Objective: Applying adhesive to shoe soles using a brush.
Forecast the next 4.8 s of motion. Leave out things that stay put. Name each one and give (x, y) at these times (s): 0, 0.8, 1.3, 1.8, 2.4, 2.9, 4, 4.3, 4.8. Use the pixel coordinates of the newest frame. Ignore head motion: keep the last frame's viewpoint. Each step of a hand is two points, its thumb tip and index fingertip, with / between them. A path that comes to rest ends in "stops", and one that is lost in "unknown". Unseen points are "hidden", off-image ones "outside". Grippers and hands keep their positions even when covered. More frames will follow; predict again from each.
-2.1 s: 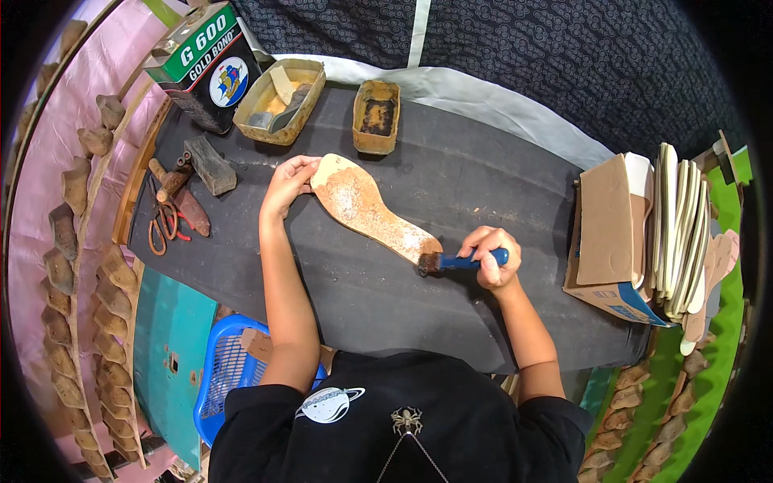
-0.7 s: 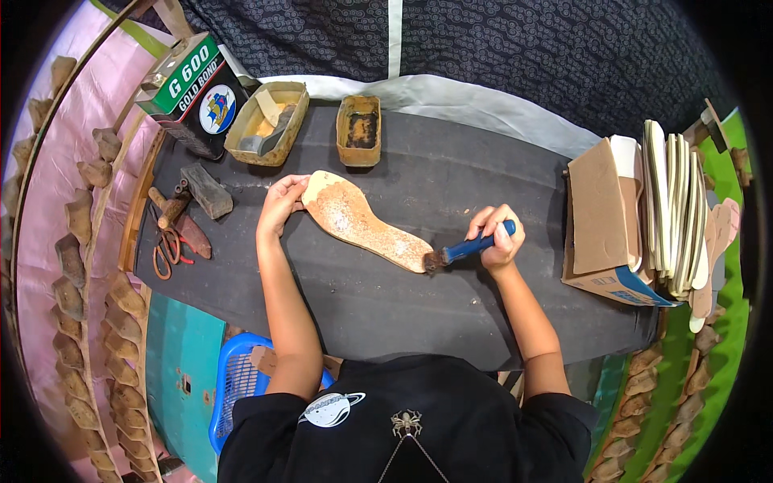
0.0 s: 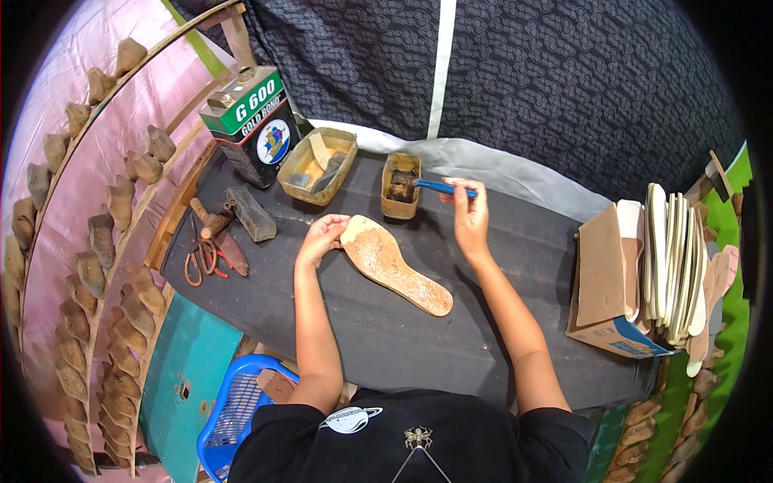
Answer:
blue-handled glue brush: (436, 186) (417, 185) stops
tan insole, fully glue-coated: (394, 269) (391, 269) (386, 266) (301, 345) (269, 430) (282, 427) (280, 422) (262, 446) hidden
left hand: (346, 223)/(348, 220) (343, 223)/(346, 220) (340, 222)/(341, 217) (247, 299)/(247, 291) (228, 410)/(230, 405) (254, 409)/(255, 405) (257, 408)/(252, 403) (247, 393)/(241, 381) (446, 365)/(455, 344)
right hand: (460, 188)/(457, 186) (422, 195)/(429, 172) (463, 254)/(469, 231) (409, 303)/(386, 304) (298, 410)/(298, 405) (303, 410)/(307, 405) (311, 436)/(301, 427) (303, 416)/(292, 405) (500, 386)/(497, 373)

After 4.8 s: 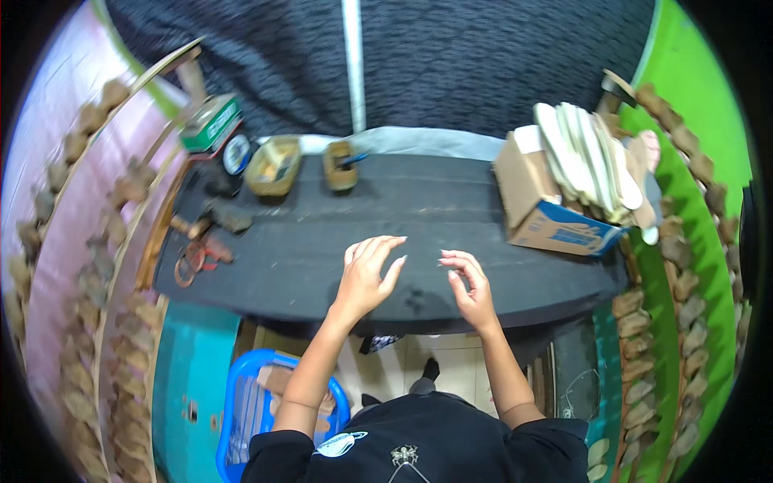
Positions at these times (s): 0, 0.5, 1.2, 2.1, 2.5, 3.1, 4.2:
tan insole with pen markings: hidden (622, 157) (620, 155) (631, 160) (628, 151) (416, 192) (347, 232)
left hand: (401, 262)/(400, 242) (575, 219)/(579, 200) (605, 197)/(608, 165) (613, 172)/(604, 150) (596, 144)/(586, 126) (329, 171)/(334, 162) (306, 223)/(312, 216)
right hand: (454, 274)/(446, 262) (608, 227)/(611, 221) (604, 191)/(617, 186) (621, 196)/(639, 189) (601, 218)/(628, 206) (468, 257)/(467, 230) (400, 212)/(390, 198)

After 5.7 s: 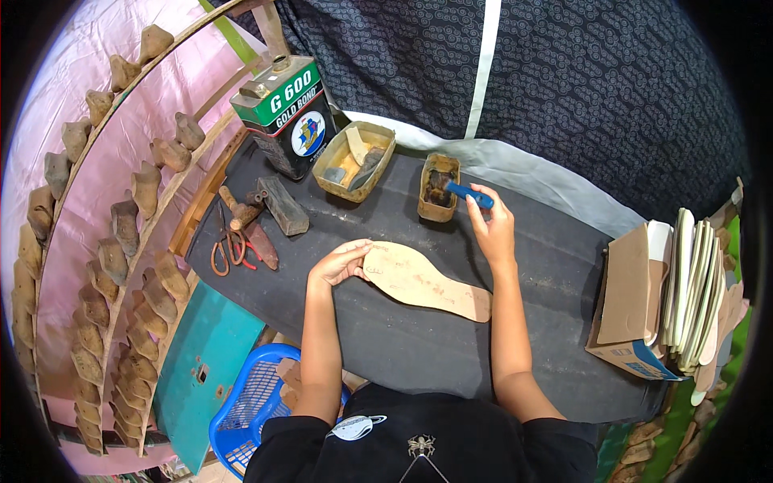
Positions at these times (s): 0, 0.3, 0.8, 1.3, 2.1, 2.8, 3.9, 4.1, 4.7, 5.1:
blue-handled glue brush: (463, 192) (479, 192) (413, 271) (410, 278) (423, 287) (416, 288) (436, 315) (430, 313) stops
right hand: (473, 199)/(478, 188) (488, 198)/(492, 190) (421, 269)/(426, 258) (412, 279)/(420, 271) (419, 292)/(428, 282) (417, 291)/(422, 282) (452, 324)/(453, 316) stops

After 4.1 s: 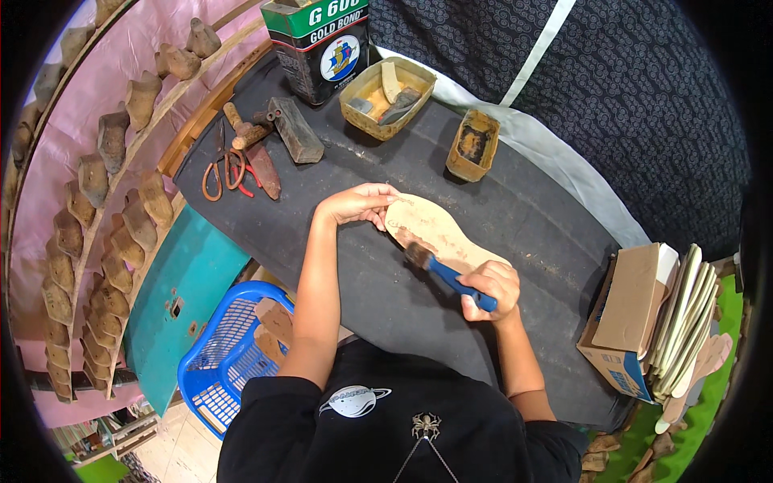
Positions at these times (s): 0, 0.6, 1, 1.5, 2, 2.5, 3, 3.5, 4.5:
blue-handled glue brush: (451, 277) (447, 273) (450, 275) (486, 235) (496, 155) (520, 158) (468, 229) (469, 237) (475, 244)
right hand: (464, 291)/(467, 281) (464, 287)/(468, 278) (466, 292)/(469, 283) (516, 252)/(516, 238) (506, 161)/(511, 157) (538, 172)/(537, 167) (475, 224)/(484, 220) (471, 223)/(480, 229) (474, 231)/(487, 236)

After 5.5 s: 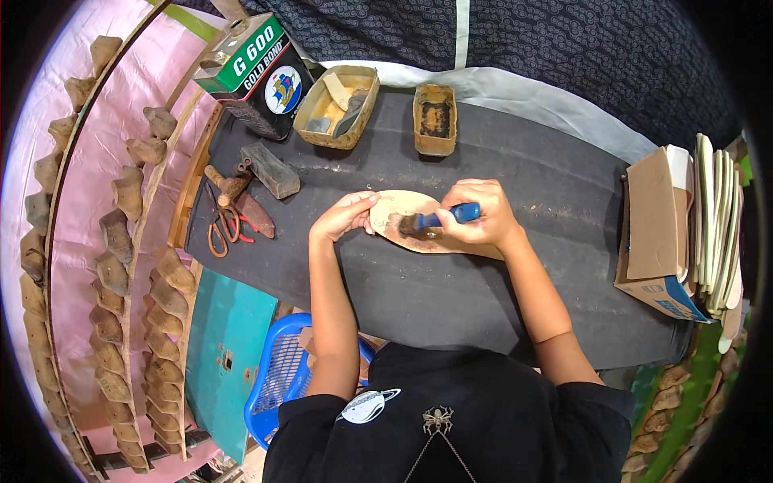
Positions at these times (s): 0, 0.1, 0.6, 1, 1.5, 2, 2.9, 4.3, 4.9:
blue-handled glue brush: (438, 219) (459, 225) (435, 209) (461, 207) (469, 206) (463, 199) (475, 183) (459, 122) (471, 118)
right hand: (446, 213)/(455, 210) (453, 217)/(468, 217) (445, 201)/(453, 203) (456, 194)/(465, 196) (470, 185)/(479, 191) (466, 180)/(474, 185) (481, 159)/(485, 168) (462, 118)/(469, 118) (478, 114)/(482, 116)

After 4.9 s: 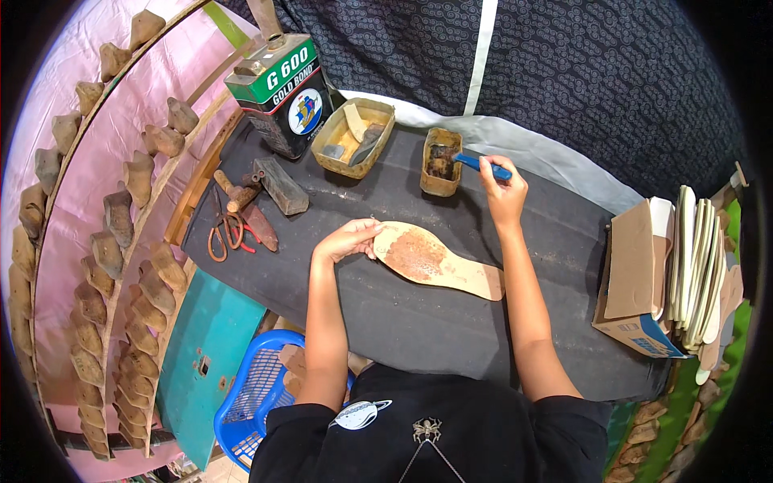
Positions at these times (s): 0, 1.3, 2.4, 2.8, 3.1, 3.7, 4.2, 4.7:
blue-handled glue brush: (476, 164) (471, 228) (479, 240) (462, 236) (493, 256) (465, 171) (475, 164) (500, 200)
left hand: (380, 225)/(385, 234) (381, 228)/(384, 237) (382, 231)/(383, 240) (382, 230)/(382, 240) (382, 231)/(383, 240) (376, 207)/(387, 209) stops
right hand: (483, 161)/(486, 163) (479, 201)/(483, 212) (479, 217)/(487, 225) (471, 222)/(477, 224) (497, 236)/(504, 242) (472, 169)/(478, 171) (480, 163)/(485, 164) (530, 198)/(522, 199)

